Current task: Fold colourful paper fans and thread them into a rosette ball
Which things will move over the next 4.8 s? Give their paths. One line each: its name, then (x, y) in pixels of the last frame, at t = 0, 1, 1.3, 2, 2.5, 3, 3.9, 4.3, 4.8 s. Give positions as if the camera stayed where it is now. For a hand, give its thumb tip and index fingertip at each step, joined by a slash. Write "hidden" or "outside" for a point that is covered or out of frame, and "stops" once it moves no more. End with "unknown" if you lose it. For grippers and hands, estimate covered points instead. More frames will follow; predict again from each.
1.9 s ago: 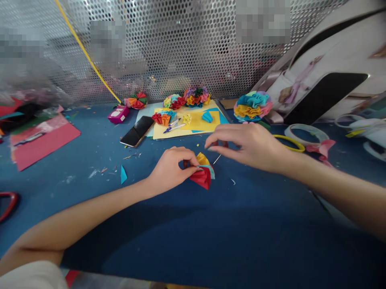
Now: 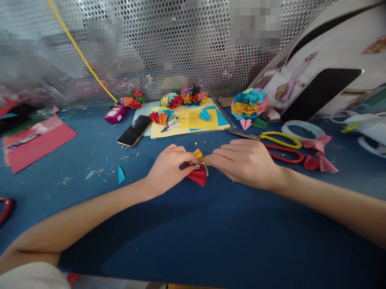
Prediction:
left hand: (195, 164)/(197, 167) (201, 163)/(199, 171) (199, 165)/(199, 171) (194, 166)/(195, 172) (197, 166)/(196, 172) (195, 169)/(192, 172) (198, 168)/(200, 171) (194, 173)/(196, 175) (199, 166)/(200, 169)
right hand: (214, 158)/(210, 162) (212, 159)/(212, 162) (213, 159)/(211, 164) (212, 161)/(209, 165) (210, 159)/(210, 164) (210, 161)/(211, 166) (207, 165)/(207, 168) (204, 170)/(206, 173) (209, 164)/(208, 169)

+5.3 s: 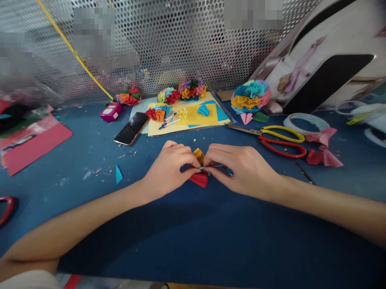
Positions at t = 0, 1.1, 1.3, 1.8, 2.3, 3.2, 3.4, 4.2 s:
bunch of red, yellow, blue and orange folded paper fans: (200, 169) (201, 171) (202, 167) (205, 167) (206, 166) stops
left hand: (197, 168)/(197, 171) (196, 168)/(198, 173) (196, 165)/(200, 169) (198, 166)/(199, 169) (203, 181)/(204, 179) (198, 163)/(196, 164) (201, 166)/(197, 163) (199, 159)/(199, 161)
right hand: (208, 164)/(209, 169) (207, 173)/(213, 177) (215, 162)/(216, 166) (219, 143)/(217, 145) (211, 156)/(203, 153) (211, 158)/(205, 159) (210, 159)/(204, 161) (216, 154)/(209, 148)

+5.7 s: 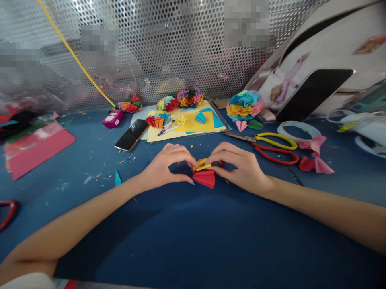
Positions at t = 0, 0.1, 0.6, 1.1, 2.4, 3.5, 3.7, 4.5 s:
bunch of red, yellow, blue and orange folded paper fans: (204, 173) (204, 174) (203, 179) (201, 181) (201, 180) (200, 180) (201, 179) (205, 182)
left hand: (199, 184)/(197, 169) (199, 181)/(195, 170) (201, 185)/(196, 176) (199, 174)/(191, 178) (195, 171)/(201, 174) (195, 171)/(197, 169) (195, 173)/(194, 166) (197, 175)/(197, 169)
right hand: (209, 165)/(205, 165) (208, 166)/(205, 167) (208, 174)/(203, 174) (201, 178)/(201, 179) (200, 172)/(210, 176) (201, 173)/(206, 176) (200, 172)/(205, 175) (203, 173)/(205, 173)

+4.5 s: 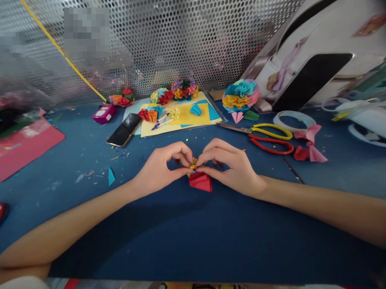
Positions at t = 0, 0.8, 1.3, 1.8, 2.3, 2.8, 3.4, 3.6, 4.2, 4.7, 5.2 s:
thin metal sewing needle: hidden hidden hidden hidden hidden hidden (225, 168) (225, 171) (231, 157) (223, 181) (211, 175)
left hand: (191, 169)/(190, 163) (188, 168)/(192, 164) (185, 168)/(193, 163) (186, 169)/(194, 165) (194, 172)/(196, 161) (191, 169)/(190, 172) (194, 172)/(195, 174) (193, 171)/(195, 175) (192, 171)/(195, 174) (193, 171)/(196, 175) (191, 175)/(196, 179)
right hand: (197, 167)/(199, 166) (197, 167)/(197, 167) (197, 166)/(198, 168) (197, 166)/(199, 164) (197, 166)/(201, 169) (220, 155)/(217, 156) (235, 164)/(236, 167) (237, 166)/(238, 167) (243, 157)/(241, 159) (245, 173)/(234, 176) (230, 170)/(217, 176)

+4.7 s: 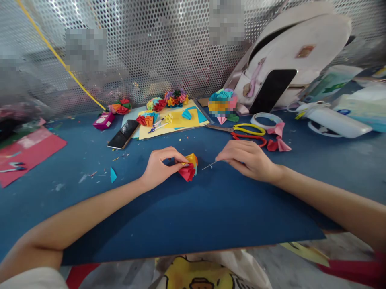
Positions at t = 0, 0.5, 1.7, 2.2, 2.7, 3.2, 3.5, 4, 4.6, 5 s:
bunch of red, yellow, blue and orange folded paper fans: (189, 167) (188, 171) (184, 171) (188, 172) (190, 173) (188, 179) stops
thin metal sewing needle: (209, 166) (199, 163) (188, 164) (191, 164) hidden hidden hidden hidden hidden hidden
left hand: (185, 162)/(188, 164) (184, 165)/(188, 167) (186, 165)/(187, 167) (186, 166)/(185, 167) (189, 164)/(191, 166) (189, 168)/(191, 171) (189, 171)/(189, 174) (187, 170)/(186, 174) (188, 170)/(187, 176) (190, 171)/(187, 174)
right hand: (224, 158)/(216, 162) (213, 157)/(204, 162) (193, 164)/(193, 166) (194, 162)/(199, 167) (197, 159)/(201, 164) (197, 163)/(201, 167) (197, 167)/(200, 170) (196, 167)/(199, 169) stops

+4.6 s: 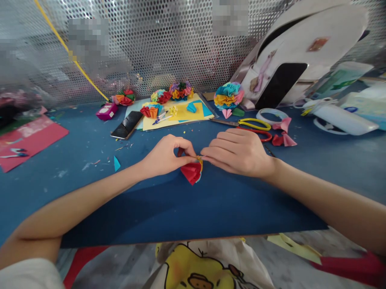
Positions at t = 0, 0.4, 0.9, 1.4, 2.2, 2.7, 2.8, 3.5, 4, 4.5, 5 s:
bunch of red, yellow, blue and orange folded paper fans: (193, 170) (193, 169) (194, 169) (194, 170) (195, 168) (198, 167) (199, 170) (202, 165) (201, 164) (202, 166) (195, 153)
thin metal sewing needle: hidden hidden hidden hidden hidden hidden hidden (225, 134) (219, 146) (218, 147) hidden
left hand: (194, 159)/(194, 164) (197, 159)/(194, 162) (196, 161)/(194, 157) (194, 161)/(194, 164) (190, 158)/(193, 161) (192, 159)/(196, 161) (194, 159)/(197, 162) (190, 156)/(194, 159) (190, 157)/(190, 160) (192, 159)/(189, 163) (189, 148)/(187, 149)
right hand: (203, 156)/(206, 154) (205, 155)/(204, 156) (200, 157)/(200, 161) (202, 158)/(201, 159) (198, 158)/(201, 160) (202, 159)/(203, 161) (202, 161)/(204, 163) (232, 112)/(233, 120) (214, 128)/(213, 133) (212, 129)/(212, 134) (211, 136)/(202, 133)

